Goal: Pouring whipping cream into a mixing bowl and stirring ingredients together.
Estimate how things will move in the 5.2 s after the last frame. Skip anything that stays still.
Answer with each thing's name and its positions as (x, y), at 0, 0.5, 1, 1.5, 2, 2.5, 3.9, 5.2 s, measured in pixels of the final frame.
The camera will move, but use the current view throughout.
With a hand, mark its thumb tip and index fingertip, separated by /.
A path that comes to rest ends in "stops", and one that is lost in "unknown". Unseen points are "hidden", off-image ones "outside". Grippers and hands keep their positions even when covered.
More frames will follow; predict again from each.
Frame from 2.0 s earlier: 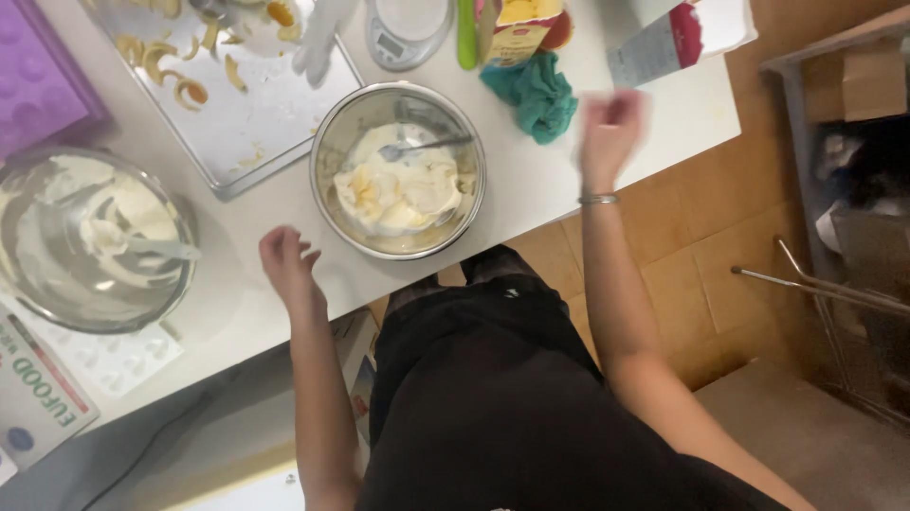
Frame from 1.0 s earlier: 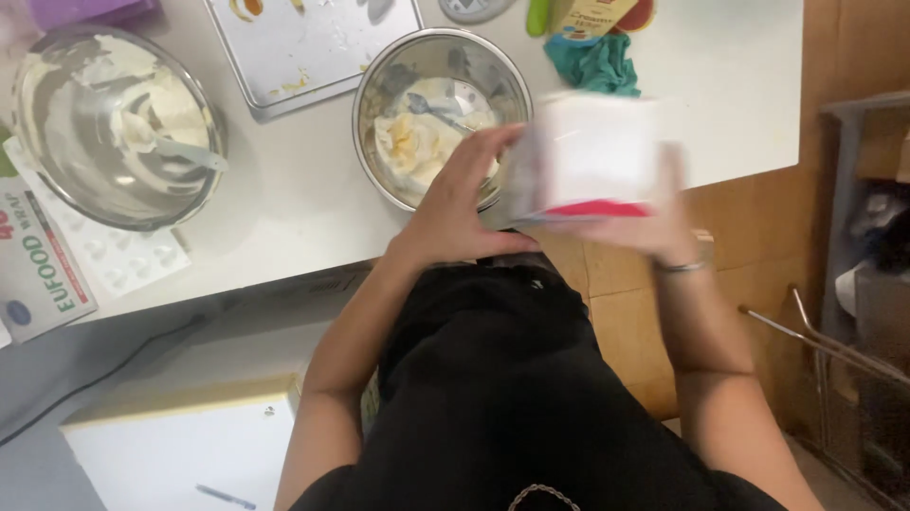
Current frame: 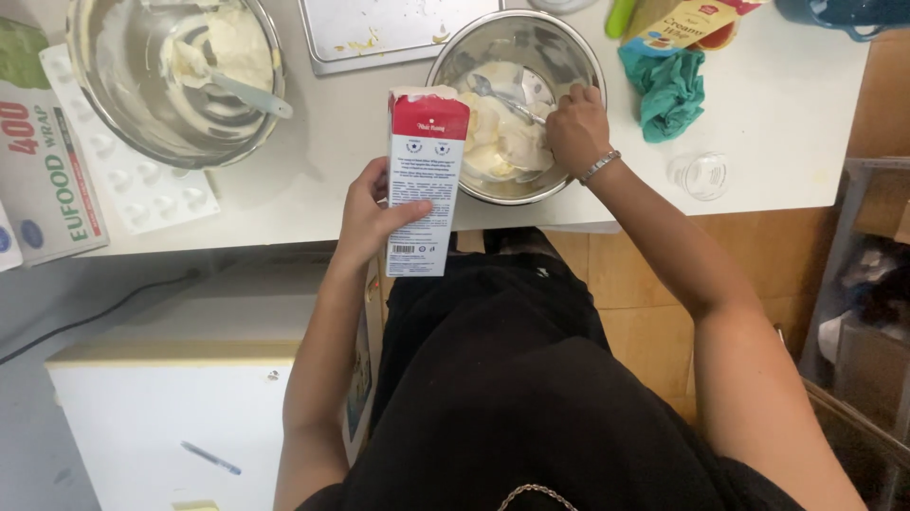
Silver Whip cream carton: (424, 182) (445, 174) (459, 162) (524, 86) (540, 81) (538, 87) (544, 85) (530, 88)
metal spoon: (510, 102) (553, 65) (555, 49) stops
left hand: (427, 205)/(411, 168) (444, 174)/(452, 166) (451, 137)/(473, 147) (482, 127)/(486, 73) (508, 139)/(505, 34) (512, 134)/(509, 57) (508, 112)/(504, 64) (518, 136)/(528, 52)
right hand: (555, 131)/(561, 129) (593, 32)/(602, 34) unknown

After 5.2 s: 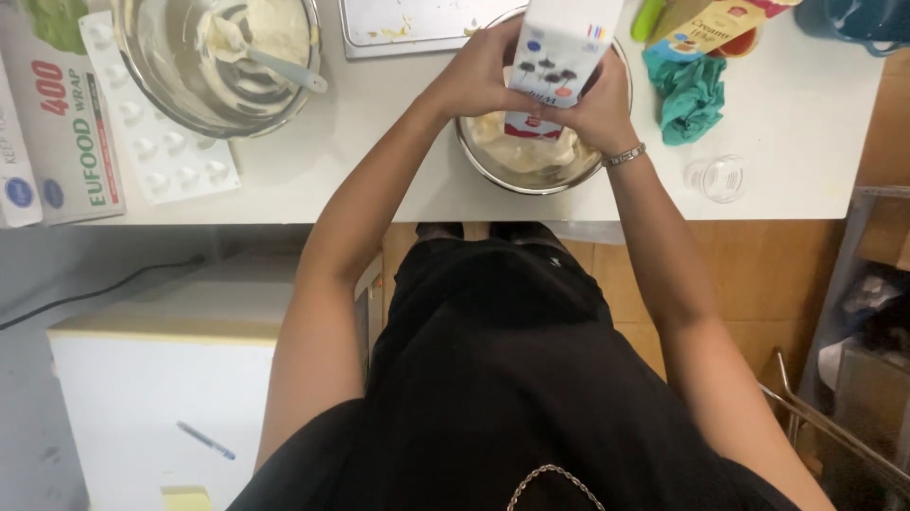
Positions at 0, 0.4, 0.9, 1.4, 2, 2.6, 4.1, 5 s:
Silver Whip cream carton: (555, 64) (569, 68) (596, 52) (573, 68) (543, 47) (560, 147) (557, 249) (593, 283)
left hand: (538, 114)/(553, 33) (553, 110)/(555, 48) (557, 81)/(555, 19) (543, 106)/(541, 54) (533, 73)/(534, 52) (536, 120)/(547, 103) (527, 251)/(531, 189) (537, 296)/(545, 223)
right hand: (532, 114)/(556, 47) (537, 107)/(561, 45) (546, 93)/(566, 34) (540, 102)/(570, 43) (558, 70)/(588, 26) (560, 176)/(546, 146) (545, 256)/(564, 188) (580, 264)/(594, 239)

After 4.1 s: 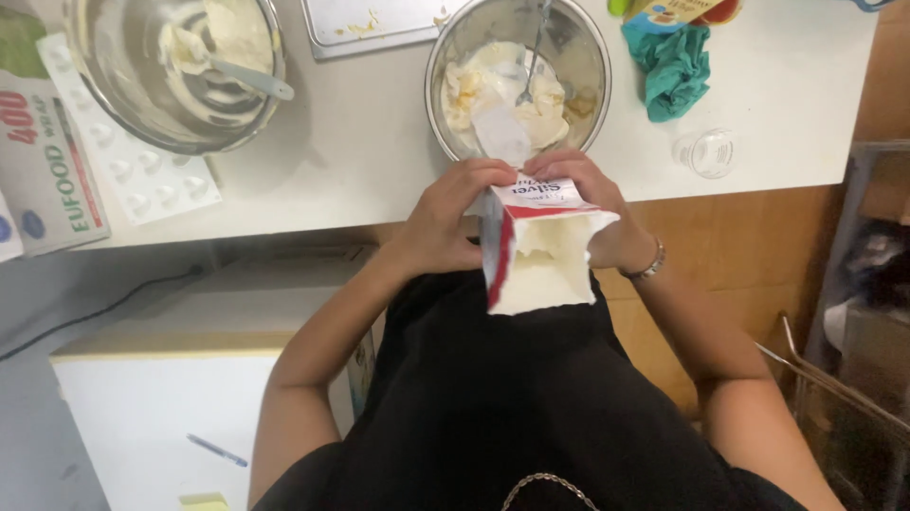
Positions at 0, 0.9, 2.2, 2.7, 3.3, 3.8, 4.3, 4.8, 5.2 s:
Silver Whip cream carton: (540, 238) (574, 272) (563, 233) (567, 305) (543, 207) (547, 241) (584, 216) (566, 146) (572, 282)
left hand: (510, 242)/(508, 179) (516, 290)/(516, 216) (519, 255)/(510, 142) (530, 284)/(526, 255) (545, 236)/(498, 203) (525, 268)/(529, 201) (533, 283)/(508, 146) (539, 230)/(507, 133) (524, 273)/(520, 214)
right hand: (529, 246)/(543, 175) (564, 252)/(576, 226) (564, 199)/(572, 167) (547, 270)/(580, 250) (556, 233)/(577, 223) (545, 234)/(561, 200) (581, 208)/(581, 183) (526, 228)/(539, 174) (558, 248)/(576, 227)

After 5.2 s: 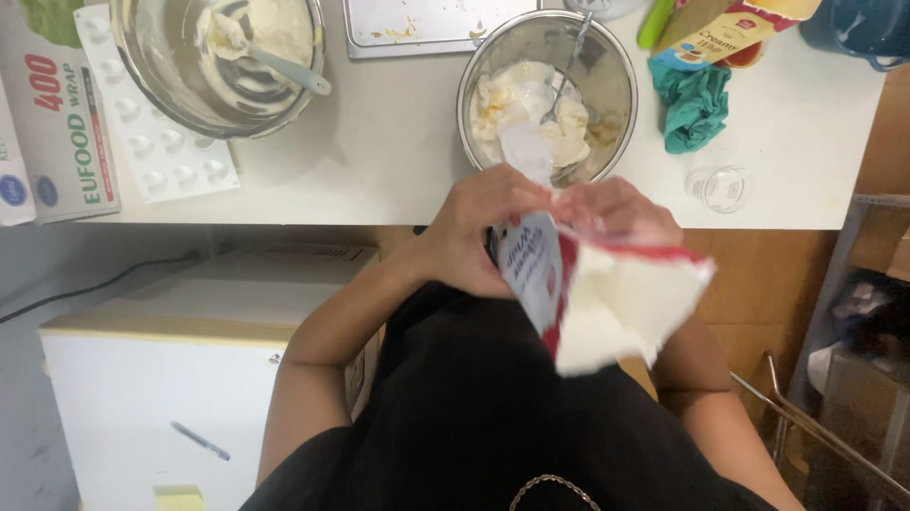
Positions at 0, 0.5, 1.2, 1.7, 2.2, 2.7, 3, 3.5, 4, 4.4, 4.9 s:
Silver Whip cream carton: (590, 284) (594, 314) (605, 265) (576, 190) (561, 190) (548, 165) (542, 175) (531, 166) (548, 139) (584, 54) (607, 67)
left hand: (543, 271)/(546, 212) (546, 275)/(554, 240) (545, 261)/(558, 219) (516, 212)/(540, 155) (538, 203)/(537, 180) (526, 174)/(528, 136) (525, 177)/(530, 153) (534, 146)/(527, 145) (514, 85)/(542, 106) (535, 94)/(538, 43) (556, 84)/(559, 60)
right hand: (578, 250)/(596, 231) (572, 280)/(603, 262) (603, 237)/(604, 229) (604, 193)/(597, 151) (561, 198)/(573, 157) (540, 175)/(556, 133) (543, 180)/(555, 140) (553, 151)/(555, 129) (554, 132)/(561, 107) (552, 99)/(566, 59) (592, 72)/(598, 43)

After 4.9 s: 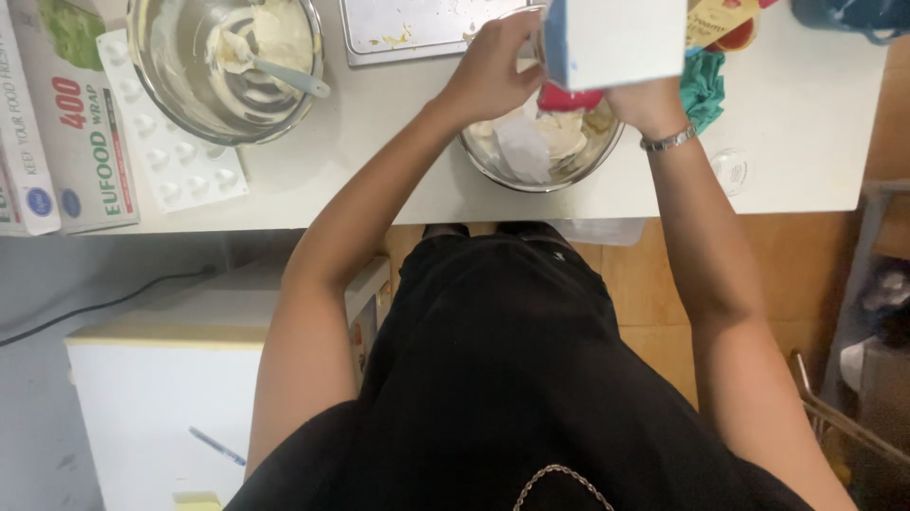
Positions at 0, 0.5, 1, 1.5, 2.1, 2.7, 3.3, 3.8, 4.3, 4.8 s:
Silver Whip cream carton: (600, 50) (586, 61) (580, 62) (572, 58) (580, 62) (579, 50) (584, 51) (592, 54) (587, 58) (584, 50)
left hand: (551, 68)/(552, 44) (536, 71)/(541, 54) (542, 78)/(541, 49) (549, 75)/(542, 51) (544, 85)/(535, 69) (543, 85)/(537, 66) (544, 85)/(541, 63) (541, 80)/(539, 63) (540, 84)/(532, 74) (561, 73)/(550, 54)
right hand: (588, 57)/(592, 29) (557, 95)/(562, 51) (558, 80)/(565, 47) (557, 89)/(562, 57) (560, 92)/(565, 56) (551, 92)/(559, 51) (553, 89)/(567, 42) (549, 96)/(568, 43) (560, 81)/(565, 47) (552, 72)/(572, 51)

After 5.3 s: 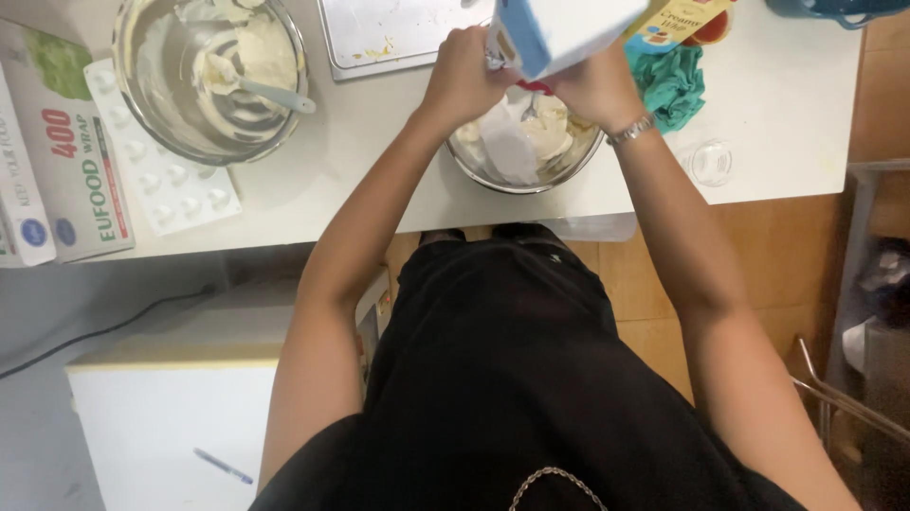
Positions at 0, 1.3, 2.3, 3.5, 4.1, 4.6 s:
Silver Whip cream carton: (552, 35) (444, 24) (444, 21) (651, 187) (628, 203) (612, 142)
metal spoon: (532, 105) (586, 99) (507, 122) (537, 106) stops
left hand: (522, 81)/(515, 59) (470, 50)/(459, 42) (477, 35)/(467, 30) (624, 196)/(635, 219) (569, 264)/(633, 165) (583, 221)/(570, 121)
right hand: (538, 76)/(546, 38) (567, 83)/(574, 90) (508, 152)/(513, 144) (652, 214)/(671, 194) (660, 195)/(645, 183) (585, 225)/(608, 92)

